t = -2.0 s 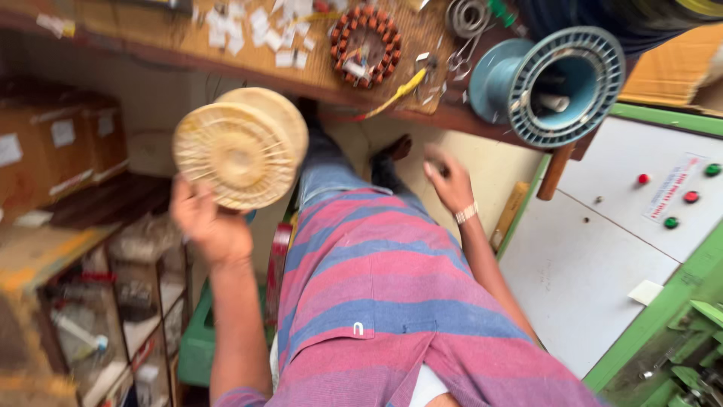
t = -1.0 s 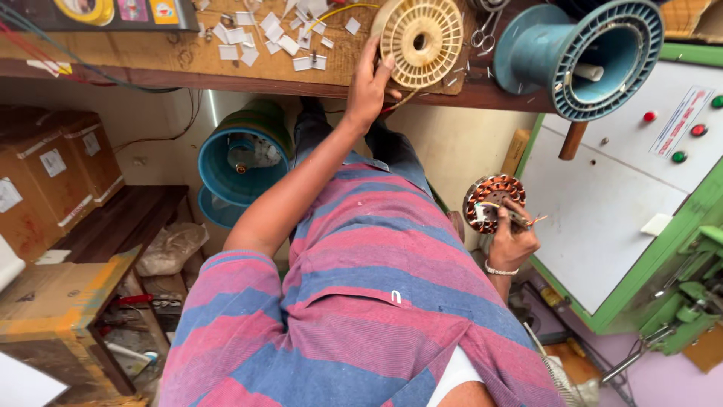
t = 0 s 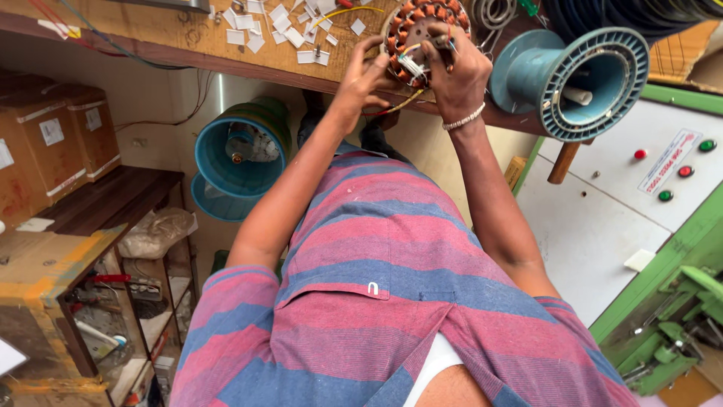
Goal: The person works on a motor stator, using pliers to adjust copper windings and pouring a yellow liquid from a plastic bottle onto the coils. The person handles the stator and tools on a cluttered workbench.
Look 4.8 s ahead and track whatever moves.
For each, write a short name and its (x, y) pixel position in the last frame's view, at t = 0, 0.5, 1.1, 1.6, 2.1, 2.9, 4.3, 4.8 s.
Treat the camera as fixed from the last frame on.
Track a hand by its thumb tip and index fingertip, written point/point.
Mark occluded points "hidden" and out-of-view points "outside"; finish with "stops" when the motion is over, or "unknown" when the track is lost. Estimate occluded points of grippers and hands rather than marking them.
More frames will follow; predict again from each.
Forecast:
copper-wound motor stator with shaft: (427, 38) (436, 44) (447, 21) (426, 26) (447, 34) stops
plastic bottle with blue label and orange cap: hidden hidden hidden hidden hidden hidden (421, 194) (406, 160)
left hand: (379, 62)/(378, 47) (417, 49)/(418, 3) (458, 36)/(456, 26) (422, 18)/(431, 19) (345, 21)/outside unknown
right hand: (421, 41)/(432, 26) (471, 111)/(467, 105) (466, 123)/(462, 119) (459, 151)/(448, 152) (452, 158)/(439, 161) (486, 169)/(486, 168) (384, 192)/(416, 130) (364, 158)/(434, 100)

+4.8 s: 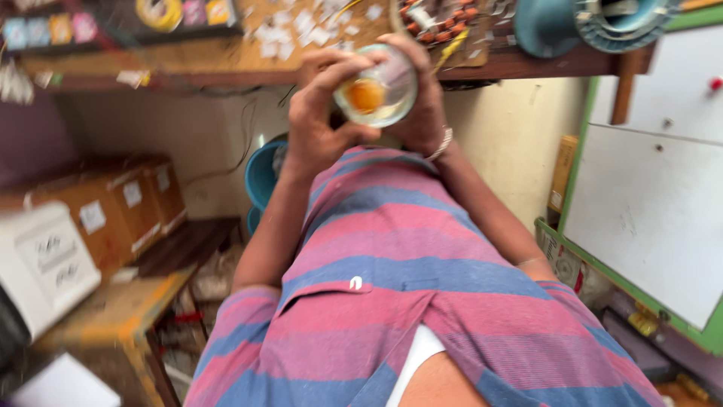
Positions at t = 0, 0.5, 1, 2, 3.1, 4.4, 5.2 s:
plastic bottle with blue label and orange cap: (376, 87) (288, 53) (336, 66) (349, 33) (355, 31) (354, 39) (361, 32)
steel scissors: (492, 0) (492, 0) (493, 45) (494, 150) (426, 51) outside outside
left hand: (386, 132)/(369, 66) (288, 70)/(254, 28) (340, 72)/(318, 42) (371, 60)/outside (379, 62)/(367, 17) (369, 60)/(359, 25) (376, 54)/(371, 14)
right hand: (352, 107)/(393, 31) (497, 53)/(498, 45) outside (523, 135)/(517, 125) (395, 47)/(400, 33) (380, 16)/(374, 9) outside

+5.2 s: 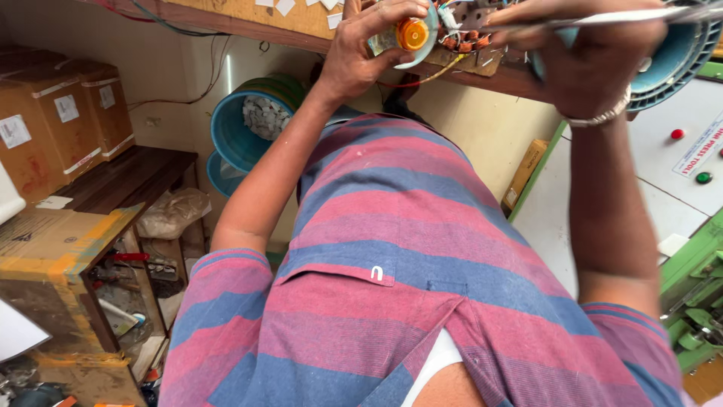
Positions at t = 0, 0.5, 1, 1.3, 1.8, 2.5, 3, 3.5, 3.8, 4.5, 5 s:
plastic bottle with blue label and orange cap: (407, 32) (412, 37) (423, 26) (421, 24) (421, 19) (425, 25) (425, 24) (421, 39) (433, 60) (528, 110) (466, 102)
steel scissors: (587, 20) (537, 70) (543, 67) (531, 56) (523, 99) (494, 96) (497, 92) (480, 80) (499, 41) (543, 17) (543, 17)
left hand: (415, 60)/(423, 15) (406, 59)/(402, 10) (415, 58)/(413, 4) (413, 56)/(409, 1) (410, 50)/outside (408, 47)/(415, 0) (410, 47)/outside (400, 55)/(405, 13) (398, 80)/(408, 38) (474, 131)/(489, 83) (457, 119)/(475, 77)
right hand: (529, 25)/(525, 30) (509, 76)/(524, 58) (533, 51)/(541, 49) (535, 49)/(537, 49) (519, 94)/(522, 93) (482, 91)/(484, 96) (487, 89)/(492, 92) (483, 80)/(481, 73) (529, 28)/(536, 30) (423, 161)/(491, 50) (420, 149)/(434, 54)

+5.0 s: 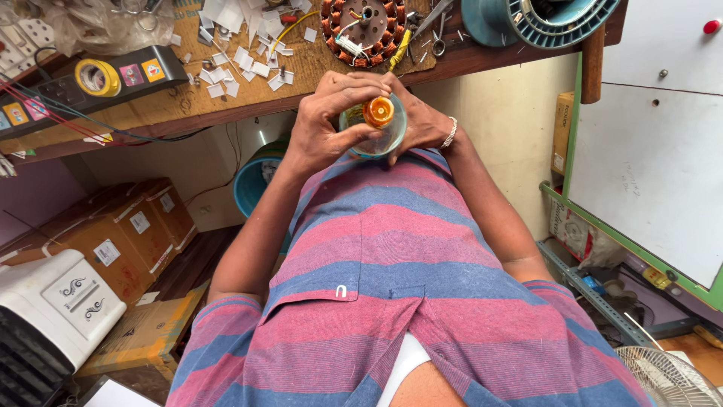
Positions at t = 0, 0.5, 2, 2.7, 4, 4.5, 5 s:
copper-wound motor stator with shaft: (364, 25) (364, 25) (364, 12) outside outside outside outside
plastic bottle with blue label and orange cap: (373, 122) (432, 103) (466, 101) (629, 62) outside stops
green-handled screwdriver: hidden hidden hidden hidden hidden outside (429, 33)
left hand: (383, 135)/(383, 94) (307, 17)/(309, 11) (322, 7)/outside (301, 14)/outside (283, 27)/(291, 15) outside (383, 3)/outside
right hand: (387, 166)/(367, 81) (435, 145)/(438, 54) (446, 128)/(468, 95) (617, 81)/(689, 56) unknown

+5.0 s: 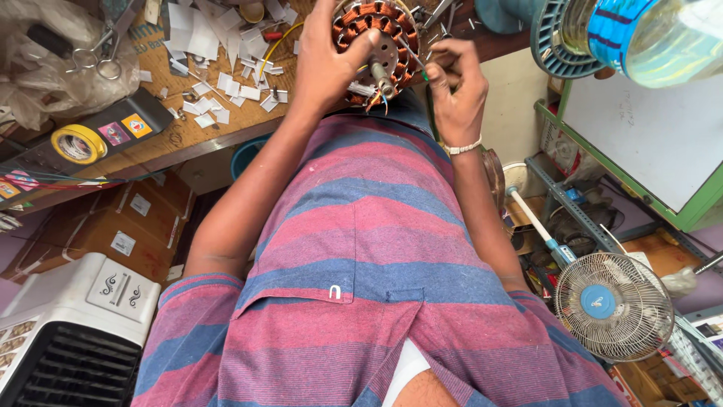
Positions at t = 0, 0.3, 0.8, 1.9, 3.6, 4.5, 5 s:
copper-wound motor stator with shaft: (376, 52) (374, 42) (361, 29) (358, 22) hidden (364, 44) (341, 46)
green-handled screwdriver: (425, 72) (431, 63) (407, 46) (411, 49) (384, 12) (391, 19) (455, 3)
right hand: (428, 64)/(442, 44) (413, 59)/(421, 31) (406, 53)/(407, 29) (401, 51)/(403, 27) (417, 30)/(394, 17) (407, 46)/(392, 13) (453, 12)/outside

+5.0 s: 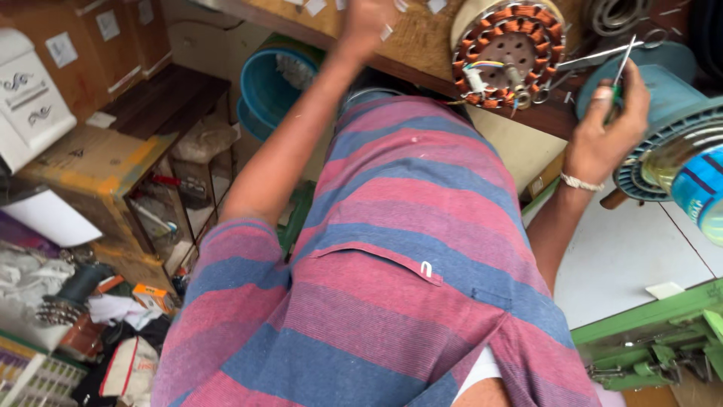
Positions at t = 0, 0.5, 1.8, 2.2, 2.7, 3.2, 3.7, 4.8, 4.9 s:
green-handled screwdriver: (617, 86) (617, 23) stops
small white insulation paper piece: hidden hidden (491, 143) (487, 143) (529, 147) (559, 148) (641, 159) (540, 180) (535, 163)
right hand: (601, 88)/(621, 62) (596, 71)/(649, 46) (495, 145)/(499, 140) (483, 156)/(507, 147) (529, 156)/(543, 155) (570, 155)/(580, 159) (644, 166)/(655, 165) (526, 173)/(554, 176) (523, 162)/(549, 164)

